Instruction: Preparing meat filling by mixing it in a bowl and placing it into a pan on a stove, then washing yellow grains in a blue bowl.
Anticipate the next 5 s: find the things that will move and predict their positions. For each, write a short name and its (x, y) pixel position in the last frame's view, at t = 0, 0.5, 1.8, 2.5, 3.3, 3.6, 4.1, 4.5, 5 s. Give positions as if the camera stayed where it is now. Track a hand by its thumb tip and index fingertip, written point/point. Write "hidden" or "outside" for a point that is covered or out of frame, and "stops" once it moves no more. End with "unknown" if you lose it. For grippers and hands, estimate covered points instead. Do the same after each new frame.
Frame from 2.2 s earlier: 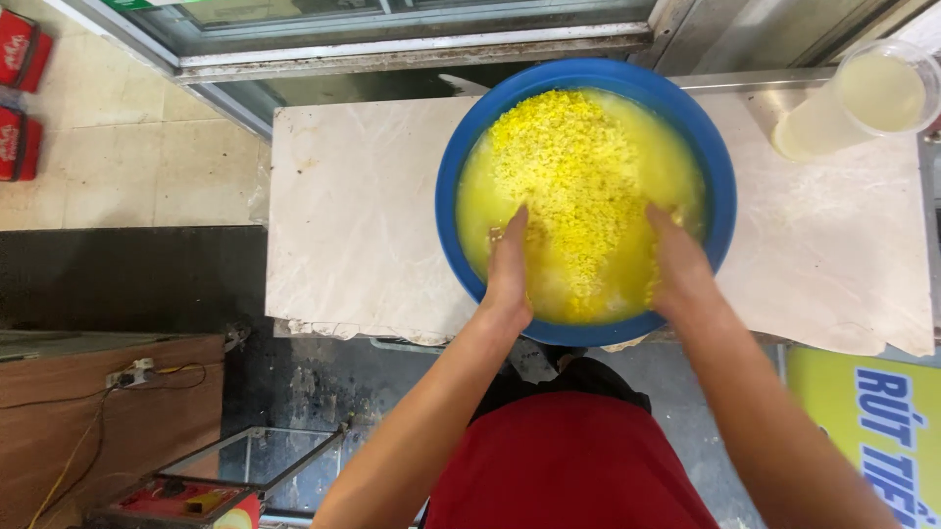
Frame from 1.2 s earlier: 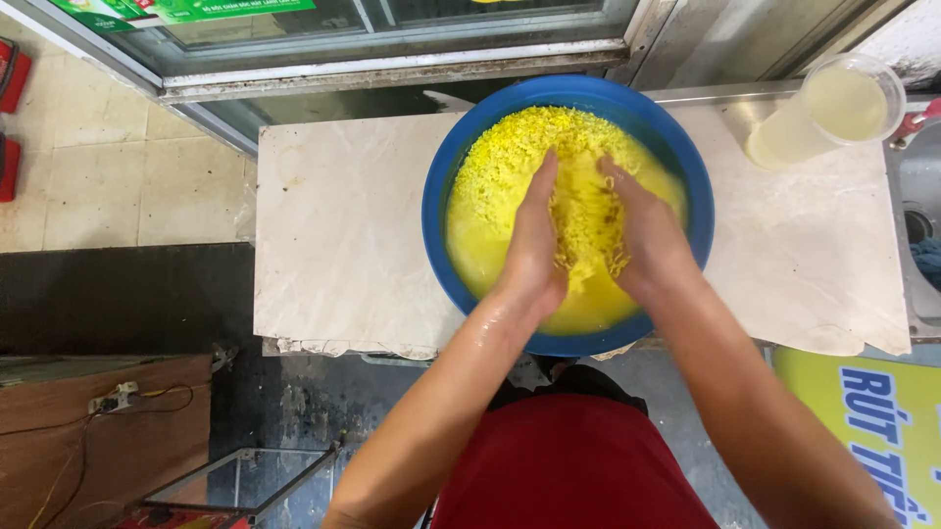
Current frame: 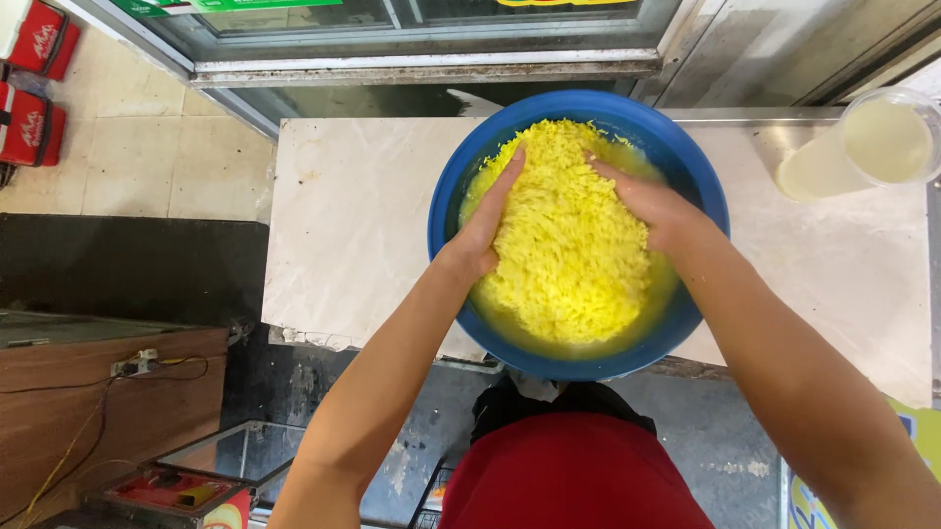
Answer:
yellow grains: (566, 235) (556, 250) (564, 252) (568, 248) (565, 251) (564, 241) (561, 228) (565, 216) (564, 207)
left hand: (517, 153)/(553, 165) (509, 154)/(537, 152) (556, 105)/(588, 113) (518, 179)/(533, 192) (531, 193)/(535, 184) (492, 231)/(498, 247) (473, 227)/(508, 215) (493, 192)/(539, 179) (476, 253)/(508, 241)
right hand: (589, 163)/(581, 176) (588, 151)/(595, 162) (573, 142)/(573, 161) (603, 182)/(598, 190) (636, 183)/(630, 185) (634, 222)/(615, 222) (640, 212)/(600, 203) (636, 173)/(606, 165) (648, 245)/(628, 236)

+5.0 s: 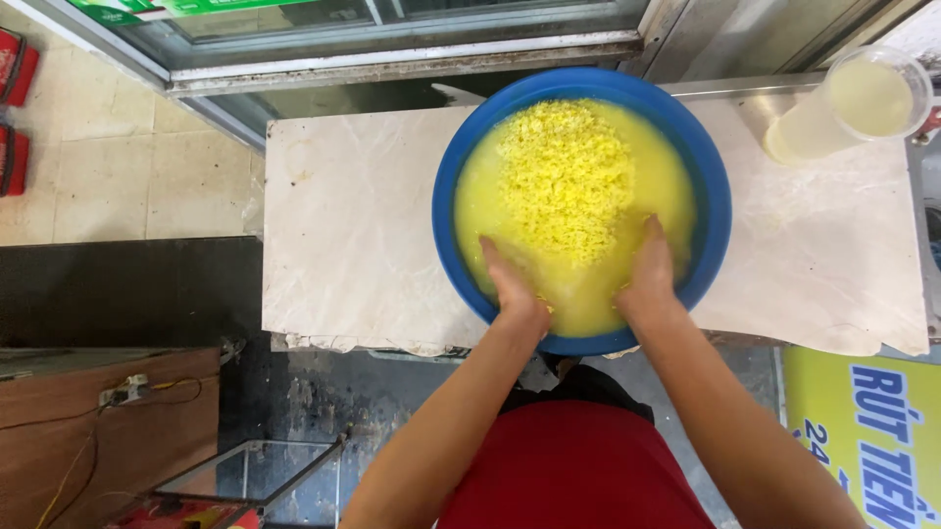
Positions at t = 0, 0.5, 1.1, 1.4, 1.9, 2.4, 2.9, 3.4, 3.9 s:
yellow grains: (566, 184) (571, 201) (569, 201) (566, 210) (569, 243) (564, 242) (564, 238) (564, 267) (564, 267)
left hand: (483, 236)/(512, 224) (524, 195)/(552, 181) (548, 126)/(540, 117) (547, 158)/(539, 157) (560, 225)/(549, 180) (552, 194)/(543, 147) (556, 201)/(542, 151) (556, 193)/(564, 163) (553, 224)/(580, 189)
right hand: (652, 214)/(631, 209) (643, 192)/(616, 179) (562, 115)/(567, 117) (557, 147)/(561, 142) (571, 229)/(569, 182) (562, 192)/(560, 147) (563, 202)/(560, 158) (603, 179)/(602, 152) (594, 226)/(593, 185)

